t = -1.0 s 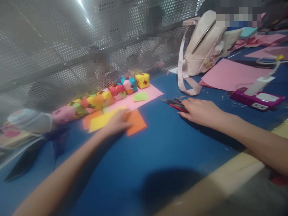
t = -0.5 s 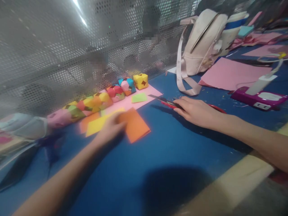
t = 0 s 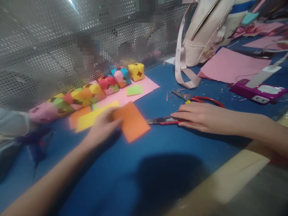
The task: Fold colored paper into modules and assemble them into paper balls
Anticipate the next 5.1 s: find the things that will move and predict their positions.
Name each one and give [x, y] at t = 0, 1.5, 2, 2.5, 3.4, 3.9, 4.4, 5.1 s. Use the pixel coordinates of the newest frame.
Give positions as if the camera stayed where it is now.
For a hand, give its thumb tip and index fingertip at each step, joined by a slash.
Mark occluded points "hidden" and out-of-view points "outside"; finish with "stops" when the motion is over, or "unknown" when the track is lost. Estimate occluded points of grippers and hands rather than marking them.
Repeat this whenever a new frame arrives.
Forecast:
red and black utility knife: [167, 121] [172, 132] [171, 136] [169, 141] hidden hidden hidden [157, 150]
left hand: [121, 118]/[121, 108] [137, 133]/[145, 130] [137, 133]/[144, 129] [134, 132]/[140, 131] [134, 133]/[140, 131] unknown
right hand: [179, 123]/[171, 119] [187, 137]/[176, 131] unknown

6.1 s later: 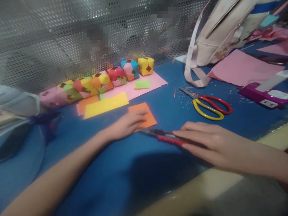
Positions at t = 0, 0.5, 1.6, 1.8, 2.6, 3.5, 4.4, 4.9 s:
red and black utility knife: [166, 137] [175, 111] [181, 114] stops
orange paper sheet: [143, 116] [143, 118] [144, 118] [147, 116] [143, 106] [127, 105] [137, 111] [141, 119]
small folded orange paper piece: hidden hidden hidden hidden hidden [153, 97] [139, 82] [139, 82]
left hand: [141, 123]/[146, 122] [141, 121]/[139, 110] [137, 119]/[142, 113] [141, 123]/[147, 119] [137, 113]/[132, 100] [124, 112]/[120, 103] [130, 118]/[130, 105] [133, 114]/[136, 115]
right hand: [185, 142]/[172, 136] [175, 117]/[174, 113] [146, 106]/[146, 103] [149, 108]/[148, 99] [154, 91]/[157, 93] [159, 100]/[150, 99] [147, 103]/[141, 100] [143, 107]/[140, 102]

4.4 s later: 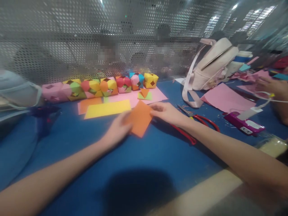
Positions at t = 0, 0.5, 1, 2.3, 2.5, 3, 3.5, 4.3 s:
orange paper sheet: [140, 119] [143, 127] [154, 132] [152, 142] [150, 145] [147, 147] stops
left hand: [133, 124]/[133, 113] [136, 121]/[139, 122] [140, 125]/[140, 123] [138, 135]/[137, 138] [134, 131]/[135, 133] [130, 131]/[133, 134] [129, 131]/[132, 134] [133, 131]/[133, 135]
right hand: [150, 113]/[145, 110] [147, 116]/[144, 111] [150, 121]/[146, 117] [153, 130]/[149, 135] [152, 130]/[150, 135] [148, 140]/[144, 144] [147, 144]/[145, 151] [146, 145]/[146, 152]

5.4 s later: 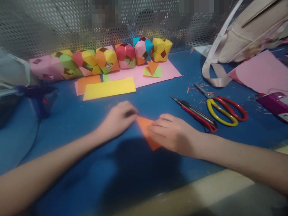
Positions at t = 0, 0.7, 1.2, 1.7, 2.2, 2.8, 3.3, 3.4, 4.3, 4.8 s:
orange paper sheet: [149, 132] [150, 133] [153, 133] [152, 135] [156, 133] [152, 132] [155, 132] [155, 131] [150, 117] [150, 117]
left hand: [135, 114]/[137, 116] [139, 121]/[140, 124] [146, 131]/[140, 130] [144, 132]/[139, 132] [142, 131]/[143, 130] [143, 131]/[137, 124] [148, 129]/[148, 116] [148, 129]/[153, 116] [144, 121]/[145, 115] [142, 129]/[144, 129]
right hand: [153, 133]/[156, 139] [154, 136]/[153, 138] [168, 138]/[172, 145] [155, 129]/[153, 130] [174, 125]/[167, 127] [170, 132]/[166, 134] [163, 124]/[156, 122] [162, 122]/[153, 120] [166, 113]/[160, 118] [159, 122]/[159, 123]

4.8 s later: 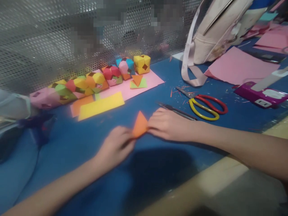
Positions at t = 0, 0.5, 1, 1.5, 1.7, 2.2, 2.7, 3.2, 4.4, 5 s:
red and black utility knife: [176, 111] [176, 111] [176, 111] [176, 111] [176, 111] [176, 111] [176, 111] [176, 111] [169, 119] [169, 120]
orange paper sheet: [140, 126] [140, 123] [140, 123] [139, 124] [138, 124] [140, 122] [139, 124] [140, 123] [138, 120] [140, 120]
left hand: [133, 139]/[136, 139] [130, 132]/[130, 128] [129, 131]/[130, 125] [130, 132]/[131, 124] [129, 131]/[131, 124] [132, 130]/[136, 126] [129, 135]/[132, 136] [128, 130]/[129, 129] [133, 126]/[134, 120] [133, 124]/[140, 124]
right hand: [148, 129]/[149, 130] [149, 123]/[143, 123] [148, 122]/[145, 122] [148, 123]/[144, 121] [148, 124]/[145, 123] [145, 123]/[142, 123] [150, 132]/[151, 133] [157, 129]/[153, 131] [180, 123]/[169, 122] [181, 123]/[170, 123]

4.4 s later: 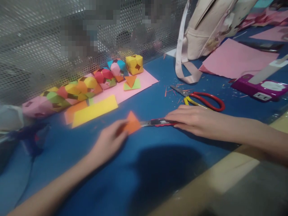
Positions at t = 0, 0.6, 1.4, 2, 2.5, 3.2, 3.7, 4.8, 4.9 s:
red and black utility knife: [160, 123] [161, 124] [162, 130] [160, 129] [149, 121] [146, 124] [147, 125] [149, 131] [149, 132]
orange paper sheet: [132, 124] [134, 123] [135, 123] [135, 123] [128, 130] [130, 132] stops
left hand: [127, 131]/[129, 124] [127, 129]/[135, 128] [129, 129]/[135, 128] [129, 129]/[135, 128] [124, 129]/[130, 129] [127, 136]/[134, 130] stops
right hand: [175, 125]/[164, 124] [175, 125]/[165, 125] [178, 134]/[168, 132] [173, 134]/[164, 132] [157, 120]/[150, 120] [157, 124]/[149, 123] [159, 126]/[149, 125] [164, 133]/[153, 131] [164, 135]/[153, 133]

